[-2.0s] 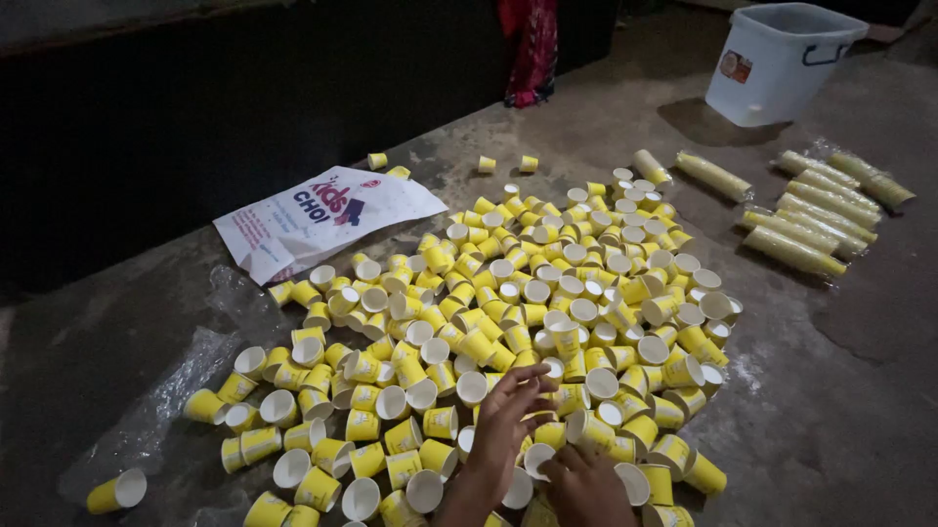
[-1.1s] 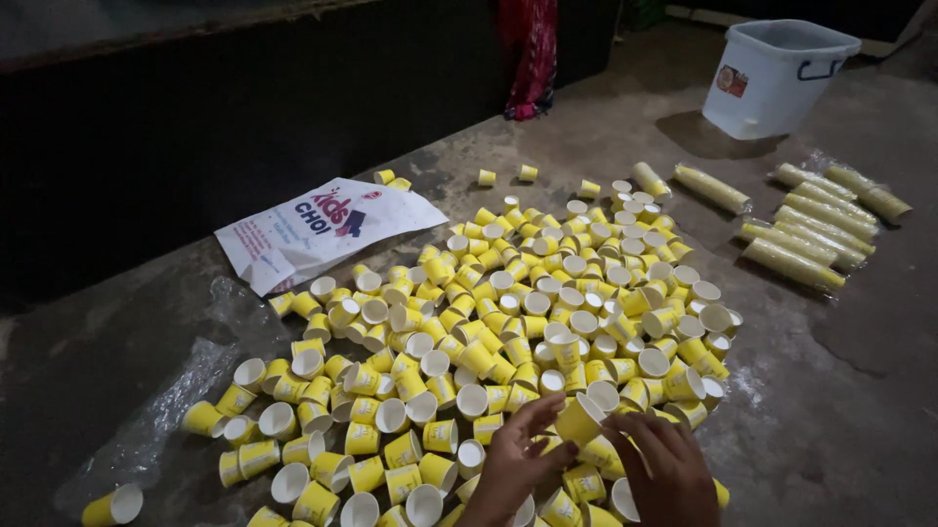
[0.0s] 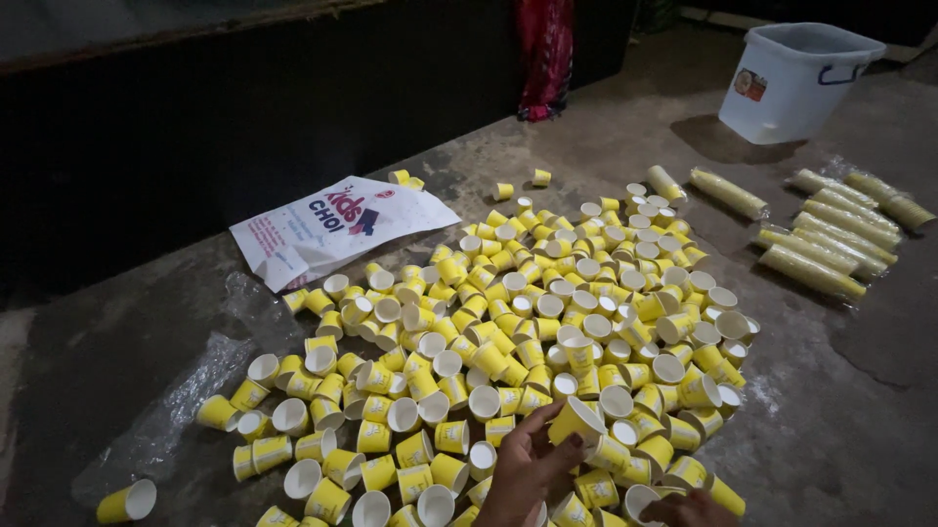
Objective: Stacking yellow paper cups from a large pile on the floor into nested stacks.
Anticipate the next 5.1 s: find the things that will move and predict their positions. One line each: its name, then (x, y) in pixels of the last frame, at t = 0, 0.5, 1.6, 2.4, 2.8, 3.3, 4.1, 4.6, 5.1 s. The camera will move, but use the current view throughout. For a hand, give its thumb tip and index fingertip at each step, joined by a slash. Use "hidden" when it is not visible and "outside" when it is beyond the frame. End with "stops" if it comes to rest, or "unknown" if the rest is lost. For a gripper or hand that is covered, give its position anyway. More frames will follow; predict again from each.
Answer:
stack of yellow paper cups: (576, 423) (581, 426) (582, 430) (586, 432) (591, 435) (593, 441) (600, 436) stops
yellow paper cup: hidden (667, 508) (667, 508) (668, 509) (686, 419) (629, 427) hidden hidden hidden
left hand: (576, 436)/(570, 406) (579, 442)/(574, 415) (580, 451)/(578, 413) (581, 446)/(580, 416) (589, 456)/(588, 418) (599, 460)/(598, 420) (599, 457)/(596, 417) (597, 458)/(595, 421) (605, 462)/(604, 419)

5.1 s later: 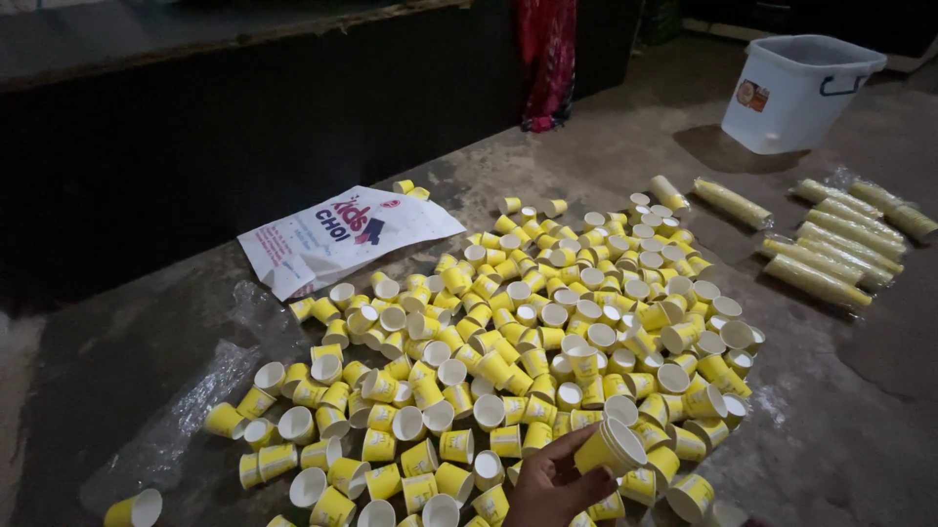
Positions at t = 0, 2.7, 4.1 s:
stack of yellow paper cups: (610, 448) (589, 345) (617, 347)
yellow paper cup: hidden (679, 421) (631, 334)
left hand: (608, 471)/(607, 428) (580, 365)/(582, 338) (605, 364)/(606, 335)
right hand: outside/(771, 499) (696, 461)/(696, 443) (645, 372)/(650, 335)

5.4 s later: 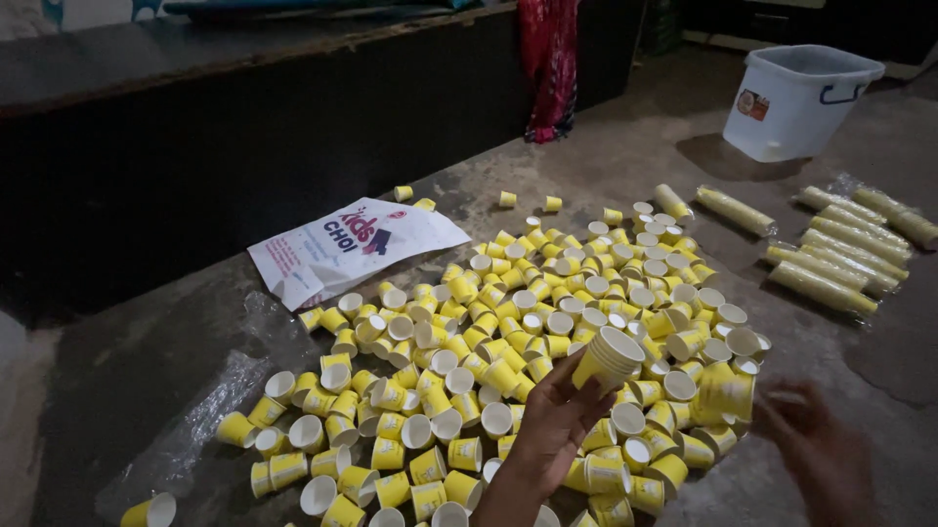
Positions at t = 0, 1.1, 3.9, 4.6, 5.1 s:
stack of yellow paper cups: (607, 362) (606, 386) (616, 408) (621, 417) (617, 421)
yellow paper cup: (725, 395) (632, 368) hidden hidden hidden
yellow paper cup: hidden hidden outside (702, 404) (656, 388)
left hand: (594, 382)/(592, 351) (600, 402)/(602, 371) (601, 430)/(603, 398) (607, 440)/(607, 404) (612, 445)/(610, 404)
right hand: (754, 404)/(766, 395) (648, 358)/(653, 344) outside (713, 419)/(724, 392) (689, 393)/(678, 391)

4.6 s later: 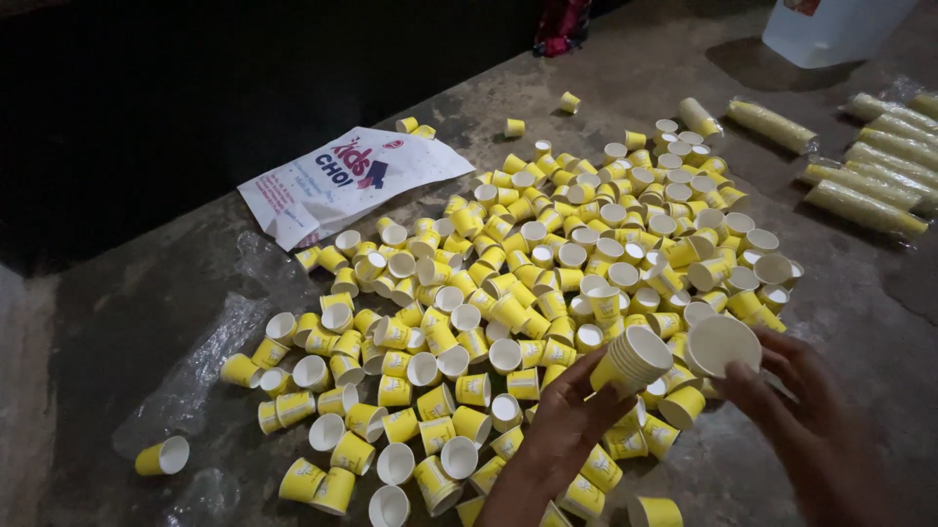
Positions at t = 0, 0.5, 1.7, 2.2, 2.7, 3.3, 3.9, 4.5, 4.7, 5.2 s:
yellow paper cup: (723, 348) (673, 333) hidden hidden hidden hidden hidden hidden hidden hidden
yellow paper cup: (655, 514) hidden hidden (686, 477) (735, 368) (698, 322) (678, 322) (670, 331) (672, 334) (664, 343)
right hand: (735, 366)/(748, 335) (710, 338)/(697, 335) outside/(650, 517) (696, 508)/(693, 488) (774, 403)/(766, 386) (742, 359)/(738, 334) (718, 351)/(717, 324) (709, 361)/(703, 341) (709, 363)/(703, 338) (695, 378)/(690, 351)

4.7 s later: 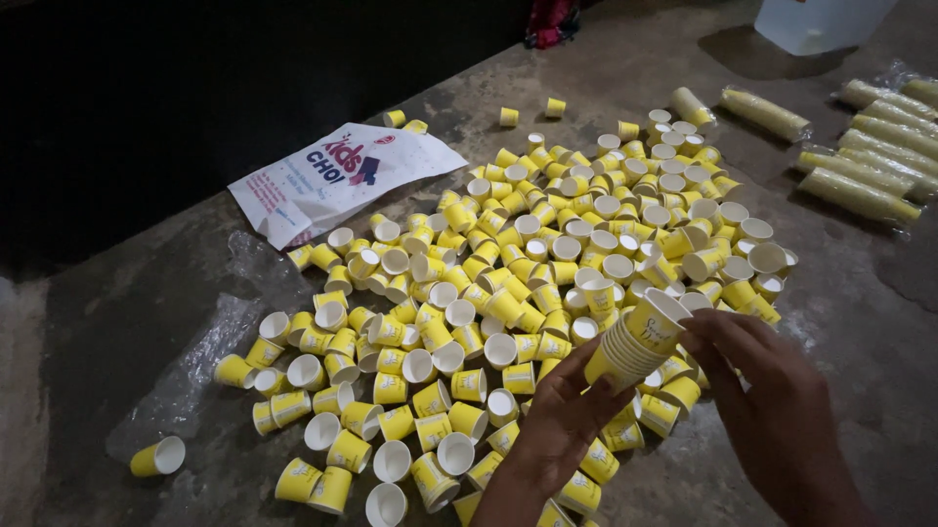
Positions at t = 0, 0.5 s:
right hand: (699, 349)/(693, 325) (685, 365)/(681, 338)

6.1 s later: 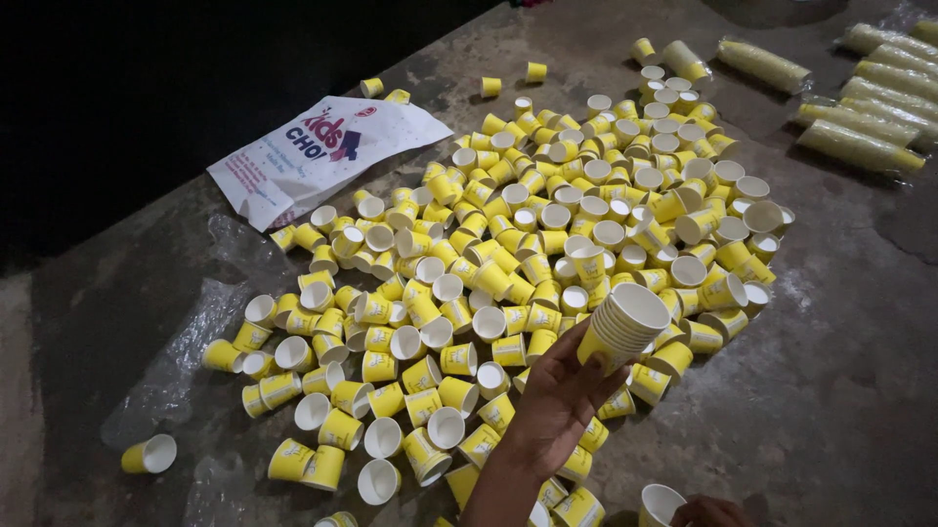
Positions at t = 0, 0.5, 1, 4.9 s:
yellow paper cup: hidden (661, 511) (657, 516) outside

